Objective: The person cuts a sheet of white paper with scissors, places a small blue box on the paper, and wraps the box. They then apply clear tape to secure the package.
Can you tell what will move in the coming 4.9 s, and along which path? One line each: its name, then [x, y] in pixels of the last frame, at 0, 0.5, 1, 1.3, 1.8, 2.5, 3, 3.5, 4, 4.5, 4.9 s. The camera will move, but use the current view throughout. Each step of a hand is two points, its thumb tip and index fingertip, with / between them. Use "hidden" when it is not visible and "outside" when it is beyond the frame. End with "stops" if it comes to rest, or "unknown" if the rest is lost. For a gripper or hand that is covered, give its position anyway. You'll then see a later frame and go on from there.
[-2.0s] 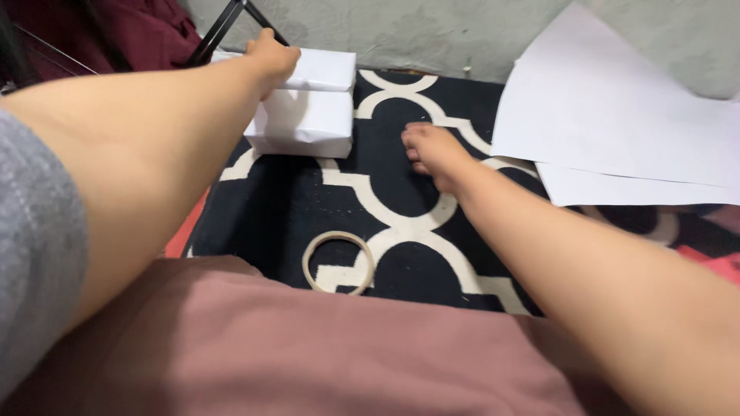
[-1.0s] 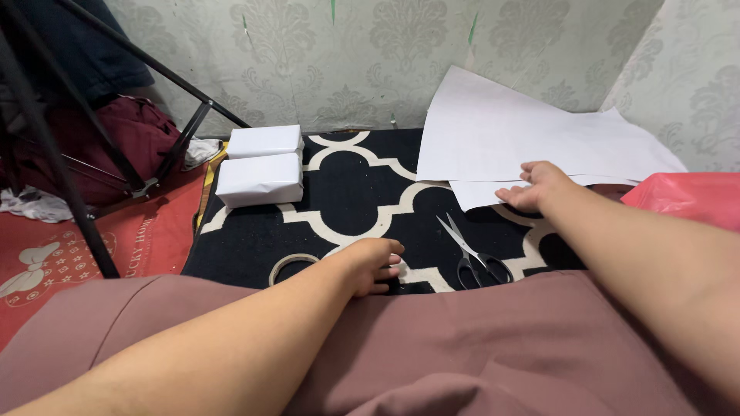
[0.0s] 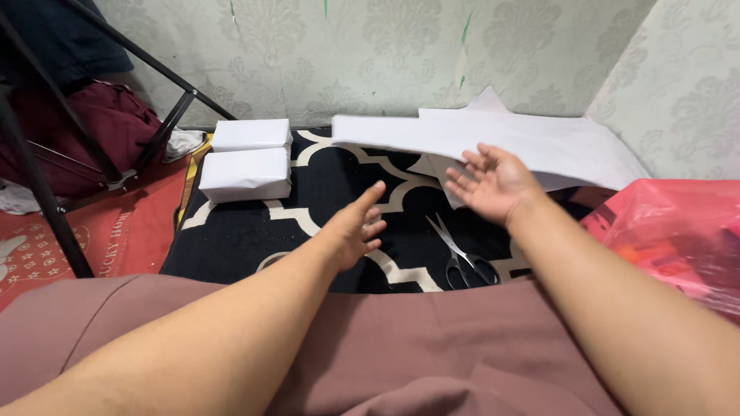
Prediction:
white paper sheet with calendar print: [486, 144] [453, 184] [427, 196] [385, 193] [376, 196] [372, 198] [368, 187] [365, 184] [374, 192] stops
black-handled scissors: [458, 253] hidden hidden hidden hidden hidden [414, 277] [393, 287] [397, 274] stops
left hand: [381, 187]/[370, 200] [339, 198]/[354, 200] [312, 188]/[325, 187] [267, 199]/[276, 202] [265, 214]/[273, 216] [335, 249]/[348, 248] [332, 240]/[350, 239] [329, 239]/[343, 237] [332, 250]/[346, 252] [349, 237]/[357, 246] [368, 247]/[374, 258]
right hand: [482, 147]/[462, 155] [429, 232]/[420, 235] [422, 245]/[419, 248] [423, 271]/[422, 269] [448, 294]/[466, 275] [455, 277]/[462, 258] [399, 280]/[400, 291] [373, 263]/[382, 299] [376, 252]/[384, 282] stops

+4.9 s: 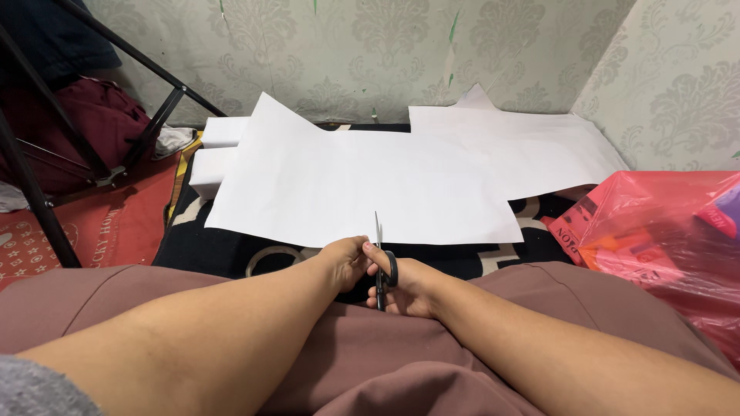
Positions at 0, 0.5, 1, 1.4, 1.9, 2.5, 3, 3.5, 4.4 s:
white paper sheet with calendar print: [362, 186] [362, 185] [363, 187] [371, 191] [369, 192] [378, 195] [379, 198] [382, 199] [386, 197]
black-handled scissors: [380, 259] [380, 261] [379, 264] [384, 261] [383, 262] [392, 255] [393, 250] [395, 244] [396, 237]
left hand: [361, 237]/[367, 248] [365, 236]/[368, 246] [365, 238]/[368, 246] [369, 248]/[375, 253] [371, 242]/[376, 255] [377, 247]/[382, 259] [382, 247]/[386, 261] [387, 247]/[393, 258] [389, 249]/[390, 259]
right hand: [366, 241]/[370, 272] [364, 249]/[370, 274] [360, 257]/[367, 275] [369, 240]/[371, 272] [367, 244]/[371, 272] [373, 235]/[373, 267] [377, 228]/[380, 262] [379, 224]/[383, 255] [379, 220]/[386, 252]

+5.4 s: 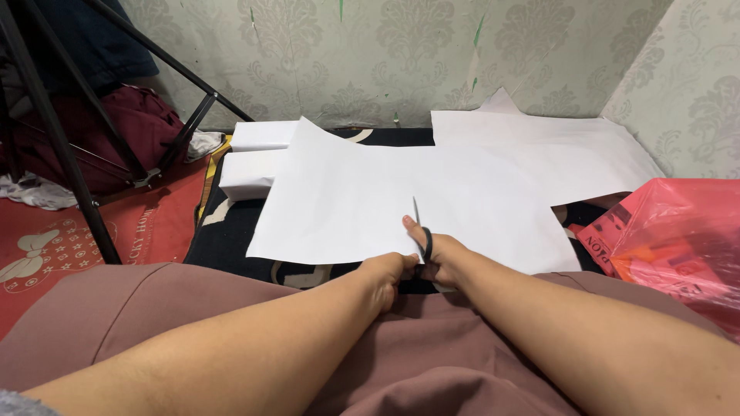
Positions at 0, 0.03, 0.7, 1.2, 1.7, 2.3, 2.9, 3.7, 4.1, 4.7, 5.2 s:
white paper sheet with calendar print: [410, 202] [413, 202] [412, 203] [413, 201] [415, 198] [415, 190] [417, 183] [424, 177] [422, 177] [429, 175] [434, 176]
black-handled scissors: [421, 231] [422, 230] [422, 227] [422, 218] [425, 204] [427, 192] [431, 183] [439, 165] [437, 165] [440, 152] [445, 140]
left hand: [414, 254]/[417, 263] [415, 255]/[418, 265] [419, 257]/[419, 270] [424, 255]/[420, 266] [430, 258]/[420, 270] [434, 260]/[426, 270] [435, 259]/[428, 271] [440, 262]/[433, 273] stops
right hand: [406, 217]/[405, 244] [407, 216]/[403, 242] [405, 215]/[394, 237] [403, 204]/[395, 227] [407, 190]/[402, 215] [410, 176]/[398, 203] [411, 169]/[405, 189] [421, 150]/[415, 176] [418, 152]/[414, 172] [422, 140]/[424, 161] [426, 125]/[431, 147]

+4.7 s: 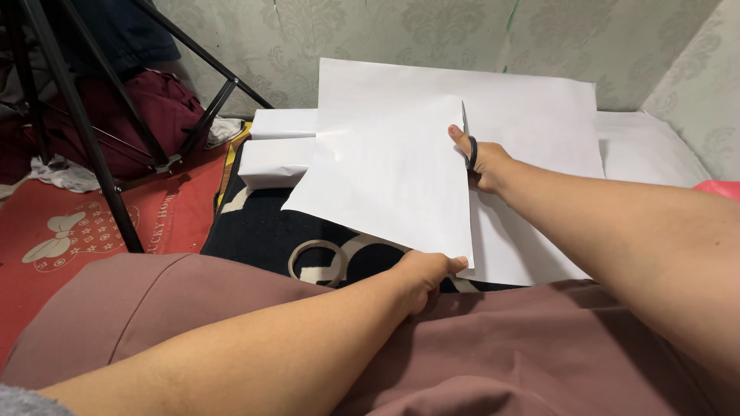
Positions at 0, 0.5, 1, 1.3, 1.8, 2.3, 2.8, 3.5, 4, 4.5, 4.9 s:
white paper sheet with calendar print: [457, 165] [463, 166] [465, 165] [404, 167] [413, 171] [389, 183] [370, 178] [366, 188] [368, 182] [398, 170] [395, 163]
white paper offcut: hidden hidden hidden [541, 190] [541, 190] [541, 190] [541, 190] [573, 183] [586, 144] [597, 154] [597, 154]
black-handled scissors: [468, 141] [474, 128] [484, 110] [482, 115] [491, 112] [525, 123] [596, 195] [665, 145] [616, 143] [518, 239] [519, 243]
left hand: [465, 259]/[456, 271] [465, 261]/[456, 270] [466, 268]/[450, 279] [467, 266]/[449, 277] [462, 275]/[447, 282] [450, 265]/[439, 269] [425, 254]/[412, 257] [339, 215]/[318, 222] [327, 220]/[323, 220] [362, 184]/[380, 182] [353, 138]/[382, 142]
right hand: [450, 127]/[450, 150] [455, 112]/[458, 136] [463, 91]/[462, 120] [463, 99]/[466, 121] [476, 91]/[478, 114] [504, 121]/[514, 141] [574, 214]/[598, 209] [628, 152]/[650, 154] [584, 154]/[618, 146] [523, 277]/[540, 269] [449, 208]/[447, 180]

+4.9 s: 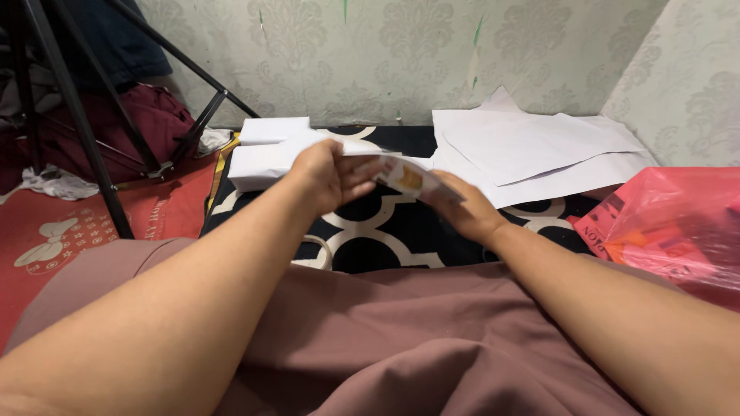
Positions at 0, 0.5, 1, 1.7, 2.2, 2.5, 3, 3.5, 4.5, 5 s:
white paper sheet with calendar print: [376, 162] [414, 66] [388, 166] [375, 184] [379, 176] [379, 175] [383, 178] [380, 179] [371, 192] [373, 183]
small blue box: hidden hidden hidden hidden hidden [587, 172] [595, 175] [580, 175] [444, 203] [423, 198]
left hand: [338, 141]/[365, 145] [341, 146]/[333, 176] [321, 198]/[327, 201] [370, 219]/[379, 223] [377, 222]/[392, 226] [384, 224]/[396, 227] [388, 228]/[398, 231] [386, 230]/[398, 231] [389, 246]/[393, 253] [382, 259]/[369, 245]
right hand: [423, 199]/[422, 176] [540, 29]/[512, 30] [477, 119]/[493, 136] [554, 177]/[560, 167] [595, 233]/[614, 232] [580, 215]/[601, 213] [562, 207]/[587, 204] [567, 174]/[595, 175] [485, 182]/[468, 206] [447, 187]/[447, 183]

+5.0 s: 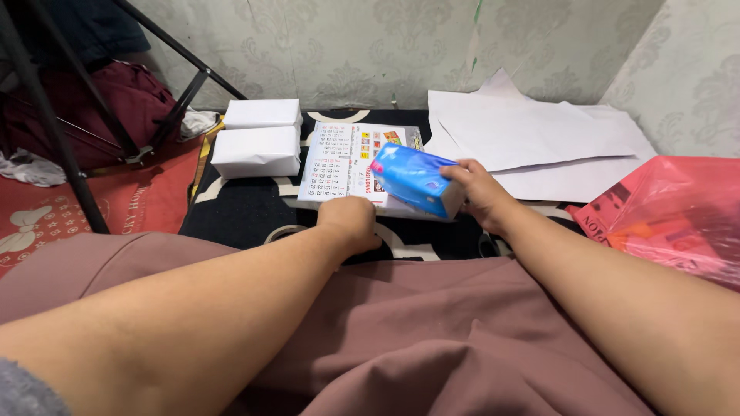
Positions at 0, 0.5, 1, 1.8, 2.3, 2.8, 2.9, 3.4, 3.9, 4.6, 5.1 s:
white paper sheet with calendar print: [364, 165] [360, 166] [363, 167] [373, 198] [370, 201] [372, 202] [373, 202] [371, 201] [370, 199] [374, 200] [377, 196]
small blue box: [416, 181] [392, 186] [396, 192] [382, 193] [383, 194] [383, 190] [383, 191] [383, 186] [381, 186] [382, 189] [383, 194]
left hand: [374, 245]/[361, 230] [388, 243]/[392, 236] [375, 221]/[385, 223] [402, 269]/[408, 265] [396, 275]/[401, 269] [396, 274]/[402, 270] [395, 276]/[401, 270] [385, 276]/[386, 262] [382, 270]/[377, 265] [379, 260]/[376, 259] [380, 241]/[388, 230]
right hand: [442, 170]/[442, 166] [421, 215]/[423, 176] [418, 218]/[426, 169] [401, 214]/[393, 179] [399, 206]/[372, 185] [398, 203]/[373, 184] [397, 201]/[372, 183] [381, 222]/[366, 203] [387, 202]/[375, 178] [387, 204]/[379, 178] [434, 247]/[436, 234]

